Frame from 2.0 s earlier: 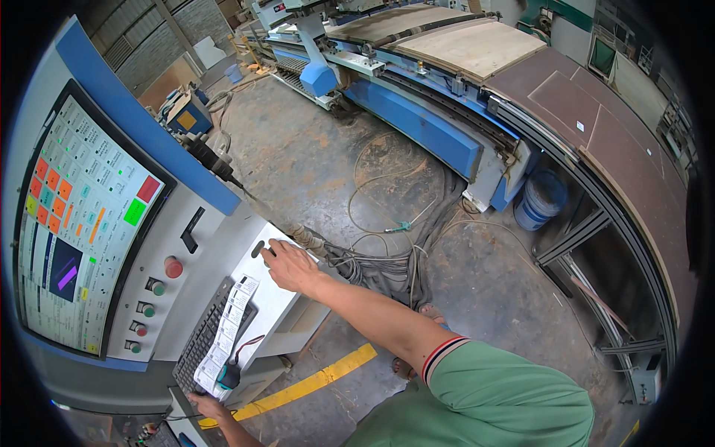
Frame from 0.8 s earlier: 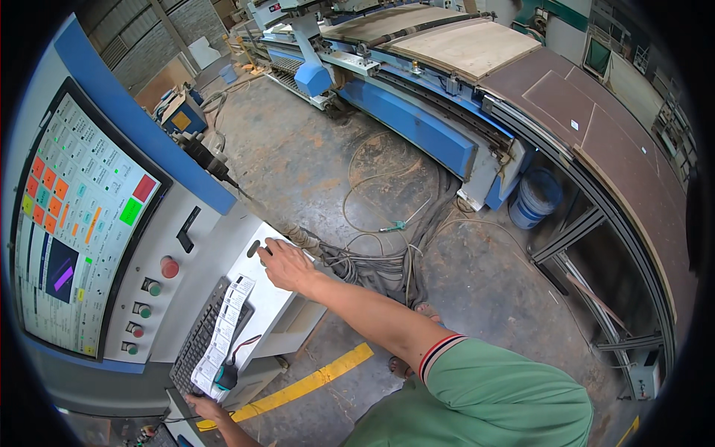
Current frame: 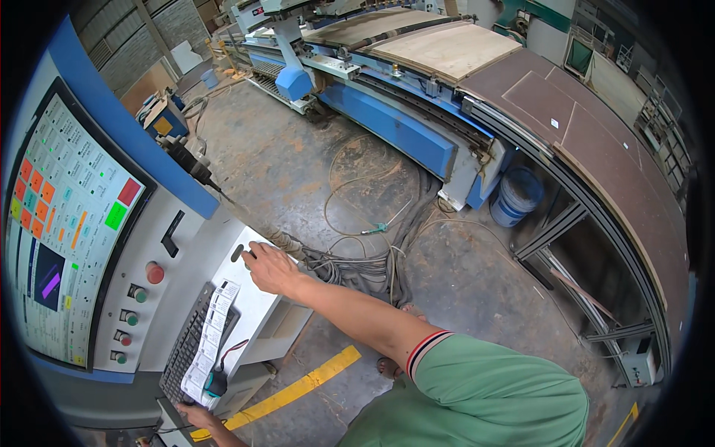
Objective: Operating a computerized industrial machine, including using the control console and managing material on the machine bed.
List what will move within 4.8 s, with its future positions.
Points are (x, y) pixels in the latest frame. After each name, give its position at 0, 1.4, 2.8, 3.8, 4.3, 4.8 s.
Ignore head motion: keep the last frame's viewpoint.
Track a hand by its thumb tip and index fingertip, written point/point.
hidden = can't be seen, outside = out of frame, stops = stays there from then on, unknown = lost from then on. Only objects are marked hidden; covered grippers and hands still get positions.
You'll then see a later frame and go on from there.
black computer mouse: (251, 261) (256, 260) (257, 259) (269, 256) stops
left hand: (174, 401)/(194, 408) (181, 399)/(174, 402) (242, 280)/(235, 279) (181, 399)/(204, 404) stops
right hand: (258, 269)/(250, 255) (253, 270)/(246, 254) (253, 272)/(248, 253) (272, 266)/(262, 244) stops

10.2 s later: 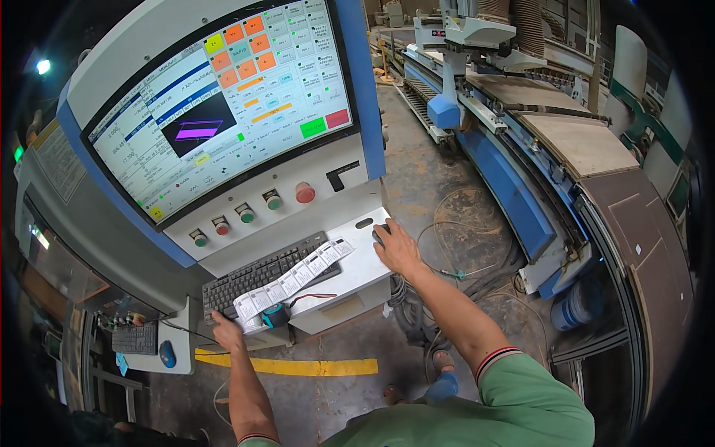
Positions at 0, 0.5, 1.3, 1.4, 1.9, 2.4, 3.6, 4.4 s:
black computer mouse: (382, 234) (381, 234) (378, 234) (379, 234) (372, 235) (384, 234) (364, 254) hidden
left hand: (214, 308)/(226, 325) (211, 305)/(223, 323) (212, 305)/(221, 322) (212, 305)/(222, 322) (211, 307)/(221, 326) (215, 306)/(226, 322) (260, 353)/(255, 359) (511, 200)/(506, 207)
right hand: (378, 246)/(379, 227) (376, 245)/(376, 229) (379, 246)/(376, 228) (379, 246)/(376, 228) (375, 246)/(373, 229) (379, 245)/(379, 228) (494, 265)/(495, 264) (585, 237)/(582, 240)

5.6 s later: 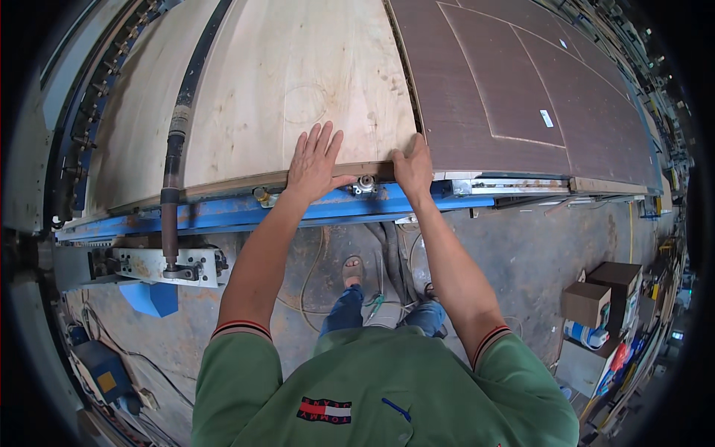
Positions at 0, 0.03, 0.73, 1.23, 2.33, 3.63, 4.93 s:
left hand: (351, 181)/(339, 133) (351, 180)/(339, 133) (349, 181)/(337, 135) (432, 177)/(415, 164) (428, 167)/(415, 167) (534, 336)/(531, 336) outside
right hand: (398, 151)/(412, 140) (398, 152)/(412, 141) (408, 172)/(418, 156) (464, 182)/(458, 156) (415, 147)/(409, 143) (481, 385)/(470, 388) outside

